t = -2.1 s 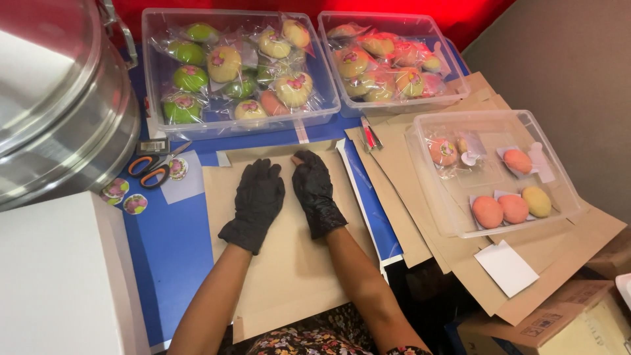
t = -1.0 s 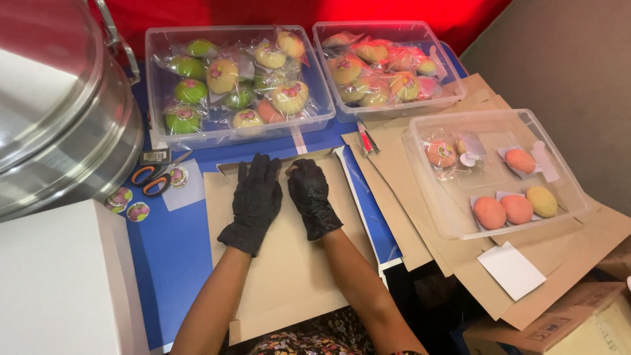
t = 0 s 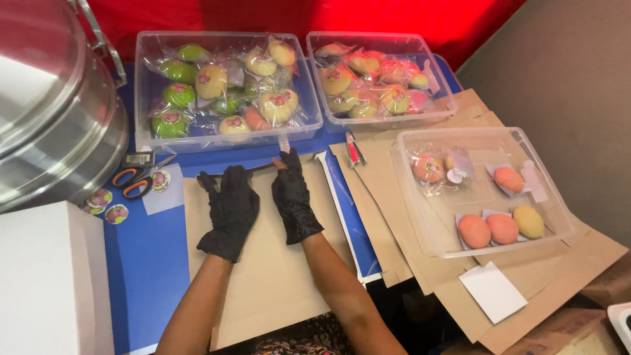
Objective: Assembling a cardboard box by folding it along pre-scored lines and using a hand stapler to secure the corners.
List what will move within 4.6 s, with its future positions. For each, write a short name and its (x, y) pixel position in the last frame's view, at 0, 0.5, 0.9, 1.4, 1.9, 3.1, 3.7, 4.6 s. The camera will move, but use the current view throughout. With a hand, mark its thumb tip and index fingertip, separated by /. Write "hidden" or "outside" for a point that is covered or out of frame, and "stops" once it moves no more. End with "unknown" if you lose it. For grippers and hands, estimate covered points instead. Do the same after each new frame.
left hand: (248, 189)/(247, 169) (248, 191)/(246, 174) (252, 191)/(252, 164) (254, 195)/(252, 170) (253, 195)/(253, 177) (258, 198)/(258, 176) (211, 210)/(207, 184) (193, 212)/(178, 194)
right hand: (273, 167)/(281, 149) (269, 172)/(271, 168) (285, 173)/(283, 165) (264, 186)/(258, 167) (274, 163)/(289, 156) (265, 186)/(268, 165) (272, 191)/(287, 169) (202, 236)/(200, 203)

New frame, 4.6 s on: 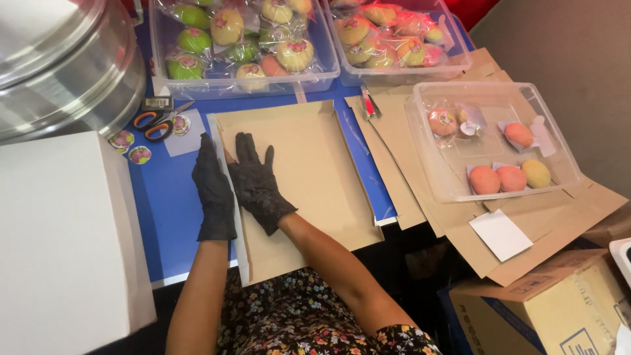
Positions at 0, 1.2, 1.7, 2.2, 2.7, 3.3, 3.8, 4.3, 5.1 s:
brown cardboard box blank: (296, 185) (297, 180) (287, 185) (303, 210) (305, 219) (317, 238) (321, 225) (315, 228) (300, 226)
left hand: (217, 151)/(202, 134) (235, 148)/(215, 127) (242, 170)/(241, 151) (225, 130)/(202, 120) (222, 150)/(224, 133) (239, 174)/(243, 156) (250, 171)/(237, 147) (246, 154)/(231, 140) (226, 156)/(224, 149)
right hand: (224, 179)/(221, 147) (243, 228)/(239, 195) (293, 180)/(305, 152) (329, 117)/(340, 111) (345, 119)/(348, 121) (313, 157)/(317, 153) (289, 150)/(290, 137) (252, 143)/(248, 139) (335, 142)/(344, 139)

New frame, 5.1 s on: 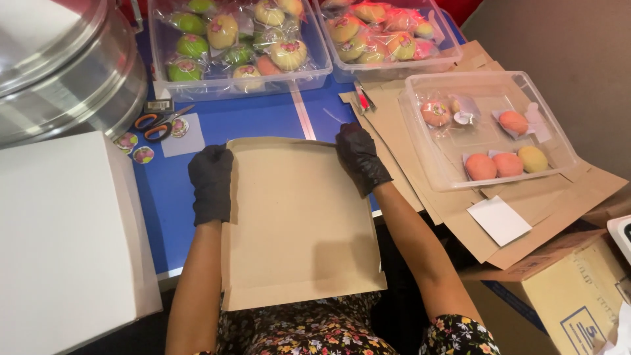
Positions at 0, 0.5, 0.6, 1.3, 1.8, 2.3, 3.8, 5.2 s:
brown cardboard box blank: (300, 221) (312, 230) (312, 230) (276, 227) (276, 228) (294, 211) (293, 209) (295, 224)
left hand: (225, 155)/(223, 148) (249, 157)/(247, 156) (249, 155)/(248, 154) (313, 139)/(316, 138) (282, 153)/(287, 150) (232, 136)/(233, 117) (232, 140)/(224, 135) (261, 122)/(261, 112)
right hand: (331, 138)/(339, 135) (250, 153)/(254, 144) (258, 157)/(262, 147) (325, 144)/(328, 127) (325, 140)/(330, 139) (341, 137)/(343, 137) (334, 139)/(339, 131) (329, 140)/(335, 142)

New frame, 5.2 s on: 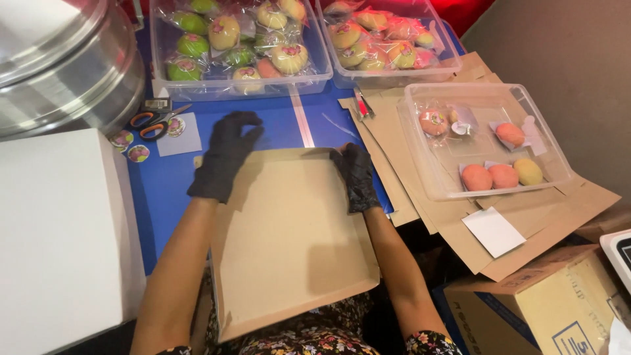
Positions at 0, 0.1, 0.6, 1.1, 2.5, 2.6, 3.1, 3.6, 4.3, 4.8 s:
brown cardboard box blank: (292, 232) (288, 222) (288, 228) (291, 219) (301, 246) (303, 249) (301, 252) (303, 255) (291, 239) (288, 257)
left hand: (262, 129)/(262, 119) (222, 120)/(220, 112) (213, 139)/(210, 135) (223, 153)/(208, 131) (238, 168)/(237, 155) (245, 170)/(242, 157) (244, 168)/(241, 157) (252, 169)/(243, 156) (218, 155)/(218, 147) (222, 174)/(215, 165)
right hand: (329, 148)/(335, 151) (336, 144)/(341, 147) (332, 149)/(332, 148) (335, 147)/(341, 138) (260, 137)/(251, 144) (249, 152)/(243, 141) (267, 151)/(259, 151) (247, 171)/(237, 151) (354, 166)/(360, 156) (350, 187)/(355, 175)

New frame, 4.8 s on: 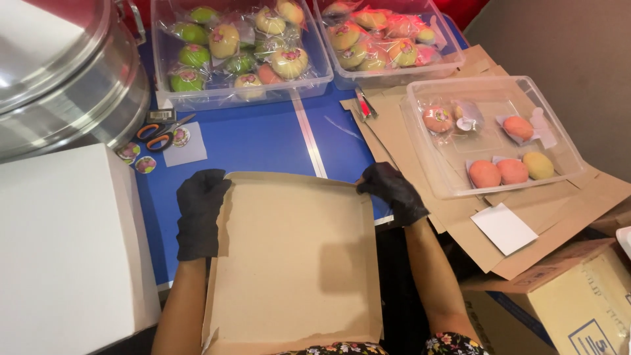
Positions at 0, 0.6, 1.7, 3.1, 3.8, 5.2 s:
brown cardboard box blank: (294, 262) (271, 237) (280, 261) (271, 254) (268, 255) (265, 254)
red and silver hand stapler: (364, 105) (364, 105) (364, 105) (333, 141) (320, 154) (315, 154)
left hand: (225, 182)/(218, 174) (278, 138)/(282, 124) (318, 171)/(320, 142) (306, 162)/(305, 140) (305, 164)/(299, 139) (315, 169)/(303, 155)
right hand: (353, 189)/(358, 177) (346, 206)/(370, 205) (318, 168)/(322, 160) (328, 149)/(326, 133) (310, 166)/(308, 159) (306, 163)/(304, 159)

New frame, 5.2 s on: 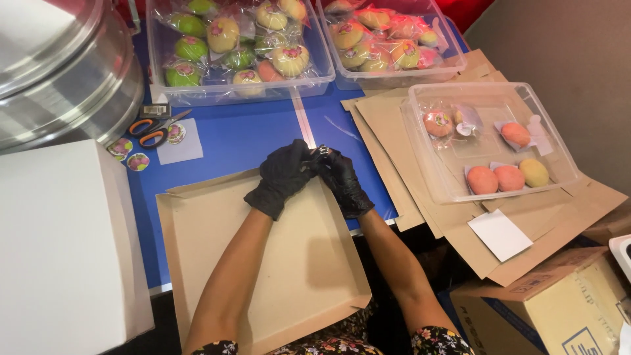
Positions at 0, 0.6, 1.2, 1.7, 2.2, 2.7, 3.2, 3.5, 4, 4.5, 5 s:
brown cardboard box blank: (264, 254) (262, 261) (267, 258) (278, 255) (284, 255) (286, 253) (291, 254) (296, 249) (308, 222) (310, 225) (314, 223)
red and silver hand stapler: (319, 154) (320, 157) (355, 139) (360, 135) (359, 135) (357, 135) (358, 133) (368, 123) (248, 189) (242, 173) (249, 168)
left hand: (318, 169)/(306, 154) (297, 168)/(304, 150) (312, 162)/(311, 155) (340, 169)/(343, 144) (164, 170)/(174, 164) (229, 163)/(218, 165) (227, 167)/(223, 161) (229, 164)/(226, 161) (228, 148)/(229, 145) stops
right hand: (310, 162)/(308, 158) (307, 169)/(308, 161) (338, 139)/(348, 127) (347, 134)/(355, 129) (341, 132)/(352, 124) (341, 135)/(349, 124) (340, 131)/(350, 123) (344, 125)/(356, 116) (241, 198)/(238, 189) (229, 170)/(233, 165) (240, 198)/(234, 165)

